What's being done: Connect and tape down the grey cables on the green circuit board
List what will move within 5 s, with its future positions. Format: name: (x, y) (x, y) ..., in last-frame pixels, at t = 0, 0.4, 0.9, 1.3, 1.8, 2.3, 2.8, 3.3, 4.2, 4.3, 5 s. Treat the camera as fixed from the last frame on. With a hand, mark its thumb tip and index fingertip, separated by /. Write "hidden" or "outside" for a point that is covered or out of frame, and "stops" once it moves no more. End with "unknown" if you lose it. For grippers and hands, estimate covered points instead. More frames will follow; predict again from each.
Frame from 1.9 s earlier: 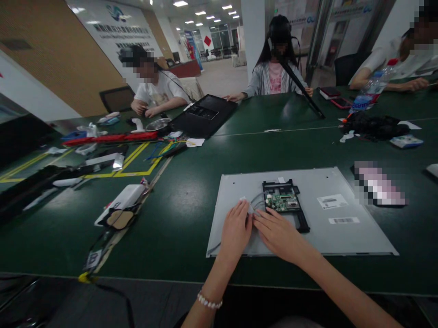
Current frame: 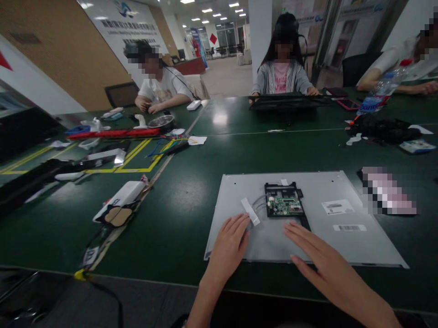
grey metal display panel: (301, 217) (301, 217) (301, 217) (301, 217) (291, 215) (247, 210) (229, 206) (216, 205) (204, 204) stops
green circuit board in black bracket: (284, 201) (284, 201) (284, 201) (284, 201) (284, 201) (284, 201) (284, 201) (284, 201) (197, 185) (194, 181) (189, 180)
long white tape strip: (250, 211) (247, 210) (248, 211) (161, 191) stops
left hand: (246, 233)/(252, 220) (245, 235)/(249, 220) (242, 233)/(246, 217) (312, 269)/(317, 248) (371, 277)/(362, 245) (331, 259)/(322, 230) (298, 247)/(294, 222) (272, 245)/(273, 217) (208, 190)/(206, 180) (206, 187)/(204, 178) (208, 167)/(204, 164)
right hand: (296, 259)/(283, 232) (255, 236)/(246, 217) (258, 240)/(251, 216) (356, 231)/(357, 211) (362, 234)/(359, 219) (322, 235)/(312, 218) (295, 223)/(287, 211) (274, 223)/(266, 207) (254, 223)/(250, 205) stops

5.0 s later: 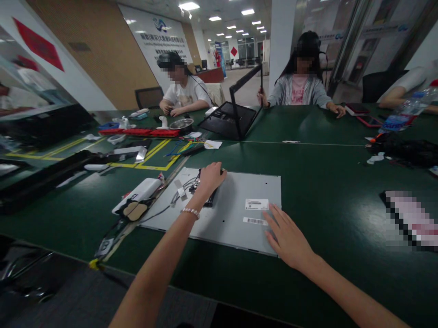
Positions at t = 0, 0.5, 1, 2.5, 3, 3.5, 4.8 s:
grey metal display panel: (218, 209) (218, 208) (217, 210) (217, 211) (218, 215) (235, 222) (289, 232)
long white tape strip: (181, 190) (181, 190) (190, 175) (208, 166) stops
left hand: (224, 171)/(221, 167) (223, 161)/(224, 162) (198, 167)/(197, 166) (182, 177)/(182, 175) unknown
right hand: (267, 234)/(264, 214) (267, 233)/(264, 213) (267, 234)/(264, 214) (269, 237)/(265, 216) (294, 208)/(294, 193) (326, 217)/(320, 202) unknown

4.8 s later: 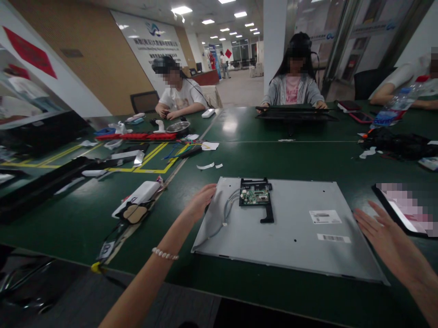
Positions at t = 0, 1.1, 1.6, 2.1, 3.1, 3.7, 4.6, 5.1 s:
grey metal display panel: (285, 225) (304, 227) stops
green circuit board in black bracket: (255, 194) (264, 196) (287, 211) (295, 214) stops
long white tape strip: (205, 167) (205, 167) (205, 167) (205, 167) (203, 167) (205, 167) (241, 188) (240, 189)
short white tape piece: (219, 166) (219, 166) (219, 166) (219, 166) (219, 165) (231, 175) (254, 194) (252, 193)
left hand: (218, 190)/(218, 187) (251, 212)/(256, 176) (272, 228)/(278, 187) (241, 202)/(238, 180) (224, 171)/(221, 165) (222, 167)/(220, 171) (252, 199)/(253, 186) (234, 185)/(235, 179)

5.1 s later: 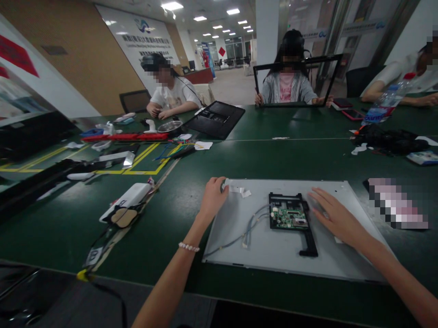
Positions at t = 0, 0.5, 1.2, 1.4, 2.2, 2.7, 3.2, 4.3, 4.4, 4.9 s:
long white tape strip: (233, 189) (233, 189) (238, 186) (238, 188) (238, 188) (238, 188) (241, 181) (250, 203) (254, 214) (257, 226)
short white tape piece: (246, 193) (245, 192) (293, 190) (294, 191) (288, 192) (290, 193) stops
left hand: (227, 185)/(228, 179) (224, 192)/(226, 190) (238, 189)/(241, 191) (262, 199)/(266, 198) (285, 231)/(289, 208) (285, 231)/(290, 207) (245, 181)/(251, 176) (246, 196)/(245, 196) (248, 203)/(249, 202) (246, 214)/(250, 212)
right hand: (313, 210)/(307, 195) (246, 199)/(247, 196) (295, 193)/(290, 192) (297, 193)/(293, 192) (294, 197)/(287, 195) (295, 197)/(289, 197) (298, 196)/(293, 193) (298, 200)/(289, 192) (294, 203)/(285, 195) (272, 231)/(258, 224)

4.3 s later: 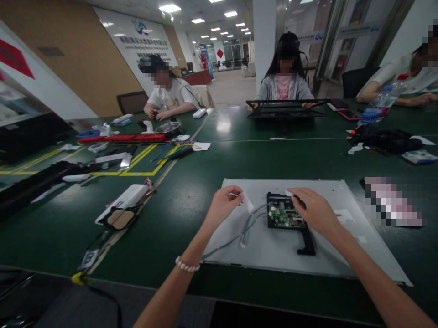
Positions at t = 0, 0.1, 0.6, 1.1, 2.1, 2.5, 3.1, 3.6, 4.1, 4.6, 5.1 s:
grey metal display panel: (296, 227) (296, 227) (296, 227) (296, 227) (296, 227) (297, 224) (271, 221) (241, 216) (221, 211) (213, 210) (215, 210)
green circuit board in black bracket: (285, 212) (285, 212) (285, 212) (285, 212) (285, 212) (285, 212) (285, 212) (285, 212) (285, 212) (285, 212) (201, 193)
long white tape strip: (247, 203) (252, 214) (255, 225) (251, 221) (259, 224) (171, 207) stops
left hand: (243, 196)/(243, 196) (246, 203)/(246, 203) (244, 215)/(248, 213) (243, 218)/(252, 214) (253, 229)/(257, 221) (348, 269)/(348, 249) (359, 276)/(338, 239) (311, 267)/(294, 230) (271, 256)/(263, 222) (248, 241)/(250, 218) (214, 205)/(213, 192)
right hand: (295, 199)/(287, 192) (291, 203)/(282, 195) (269, 231)/(255, 224) (261, 238)/(256, 238) (347, 243)/(338, 220) (385, 236)/(380, 222) (356, 231)/(351, 217) (307, 238)/(305, 215) (277, 237)/(272, 213) (259, 229)/(252, 214) (257, 230)/(251, 213)

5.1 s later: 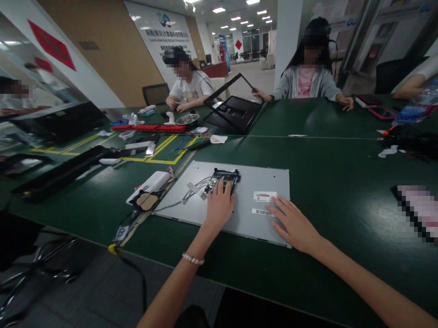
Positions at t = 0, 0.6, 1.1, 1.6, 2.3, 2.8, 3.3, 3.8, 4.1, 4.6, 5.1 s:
grey metal display panel: (231, 200) (229, 201) (226, 199) (226, 200) (225, 200) (226, 200) (226, 201) (238, 209) (256, 215) (279, 221) (308, 224)
green circuit board in black bracket: (222, 182) (217, 173) stops
long white tape strip: (196, 190) (196, 190) (194, 177) (193, 171) (202, 150) (215, 157) stops
left hand: (231, 195)/(230, 183) (227, 180)/(224, 172) (223, 163)/(227, 157) (196, 172)/(195, 169) (198, 150)/(197, 149) (203, 154)/(203, 154) (186, 174)/(185, 173) (187, 174)/(188, 173) (193, 179)/(198, 178) (213, 184)/(215, 181) (233, 185)/(233, 181)
right hand: (274, 225)/(267, 207) (274, 224)/(267, 207) (273, 223)/(266, 206) (273, 224)/(267, 207) (272, 222)/(266, 206) (273, 223)/(266, 206) (289, 196)/(293, 182) (317, 204)/(322, 189) (347, 212)/(343, 195) (380, 218)/(375, 202) (390, 219)/(398, 202)

